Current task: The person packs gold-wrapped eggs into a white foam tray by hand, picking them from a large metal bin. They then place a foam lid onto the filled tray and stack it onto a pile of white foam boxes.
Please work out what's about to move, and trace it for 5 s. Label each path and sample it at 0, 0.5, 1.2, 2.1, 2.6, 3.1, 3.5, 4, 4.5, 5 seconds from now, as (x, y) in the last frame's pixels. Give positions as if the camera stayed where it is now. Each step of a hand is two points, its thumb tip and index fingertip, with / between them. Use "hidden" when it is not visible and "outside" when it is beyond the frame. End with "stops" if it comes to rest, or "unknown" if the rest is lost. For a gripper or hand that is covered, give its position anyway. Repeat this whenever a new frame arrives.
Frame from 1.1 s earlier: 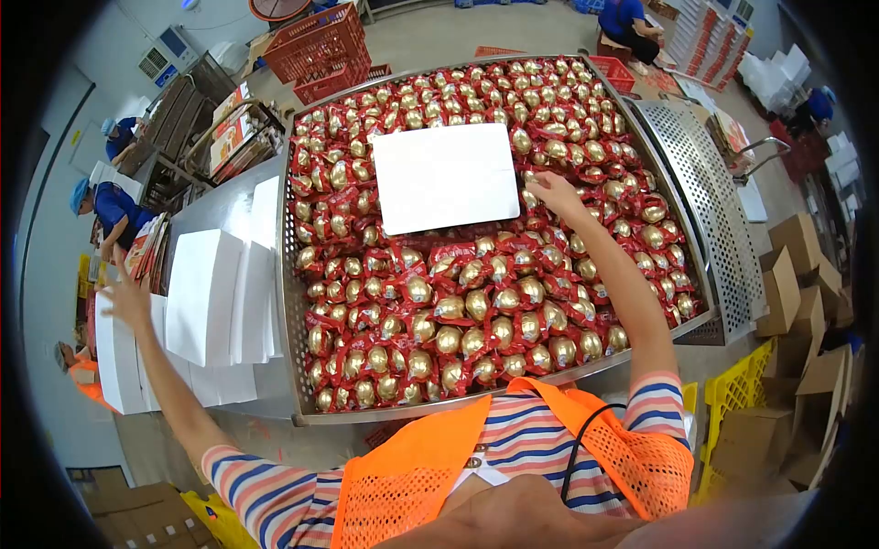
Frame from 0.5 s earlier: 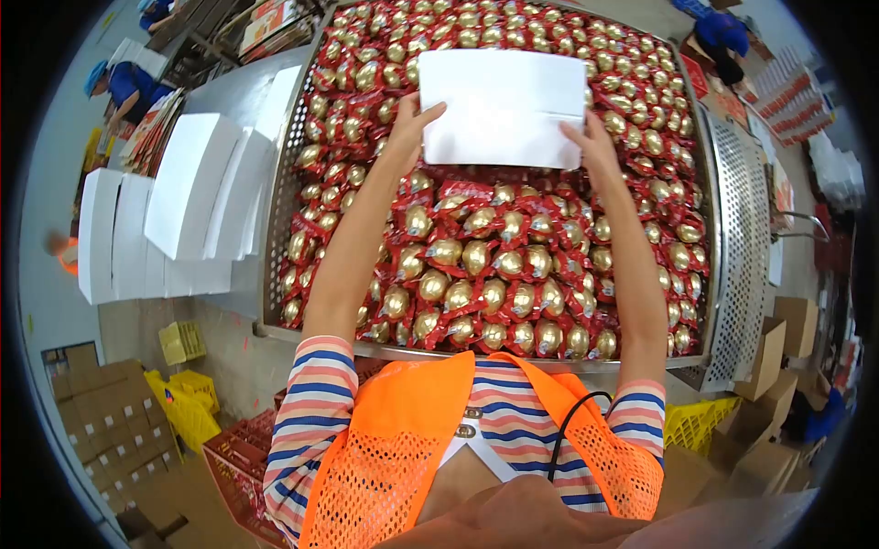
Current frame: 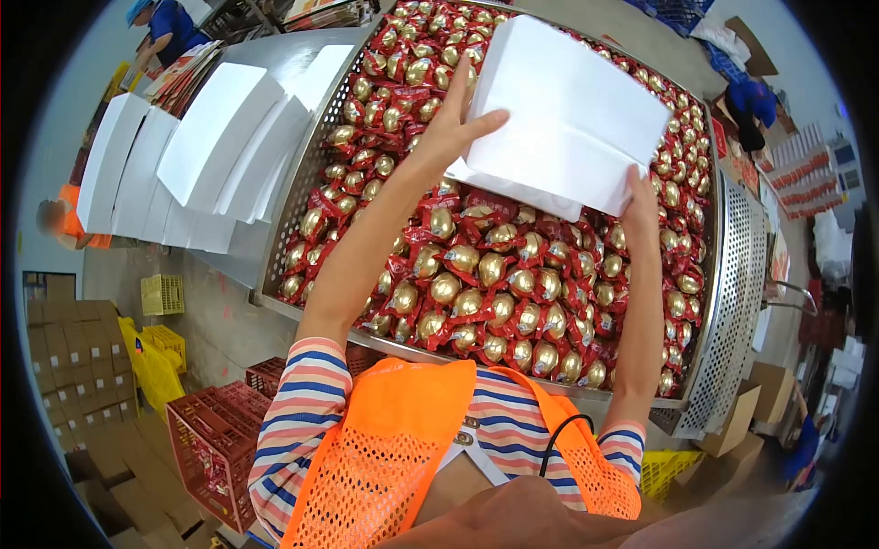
white foam lid: (566, 118) (541, 232) (441, 130) (436, 145) stops
gold egg in red wrapper: hidden hidden hidden (318, 245) (309, 268) (310, 266) (235, 359) hidden hidden hidden
left hand: (507, 115)/(478, 62) (435, 251)/(465, 221) (324, 228)/(315, 204) (295, 244)/(318, 207) (294, 277)/(309, 235) (301, 283)/(306, 247) (232, 364)/(231, 353) (278, 407)/(282, 403) (222, 317)/(213, 315) (261, 243)/(262, 230)
right hand: (631, 166)/(625, 159) (620, 253)/(633, 217) (498, 131)/(521, 108) (353, 224)/(367, 212) (316, 269)/(313, 250) (325, 257)/(320, 241) (306, 322)/(302, 312) (326, 328)/(323, 305) (309, 295)/(312, 288) (321, 263)/(313, 239)

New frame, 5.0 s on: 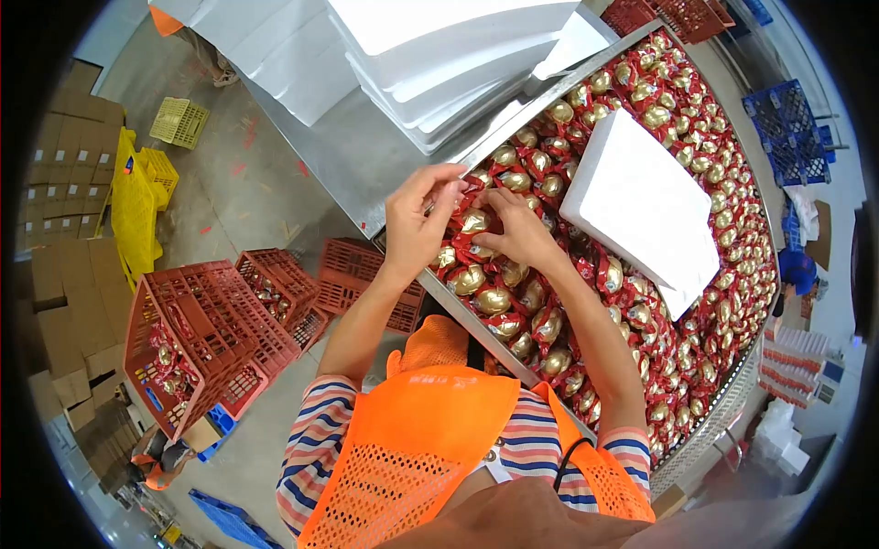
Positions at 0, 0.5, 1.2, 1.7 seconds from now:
gold egg in red wrapper: (475, 224) (503, 220) (276, 287) hidden
left hand: (455, 188)/(466, 173) (496, 226)/(495, 182) (267, 291)/(271, 282) (263, 297)/(265, 296)
right hand: (480, 238)/(481, 204) (501, 241)/(511, 199) (447, 300)/(443, 265) (424, 305)/(426, 267)

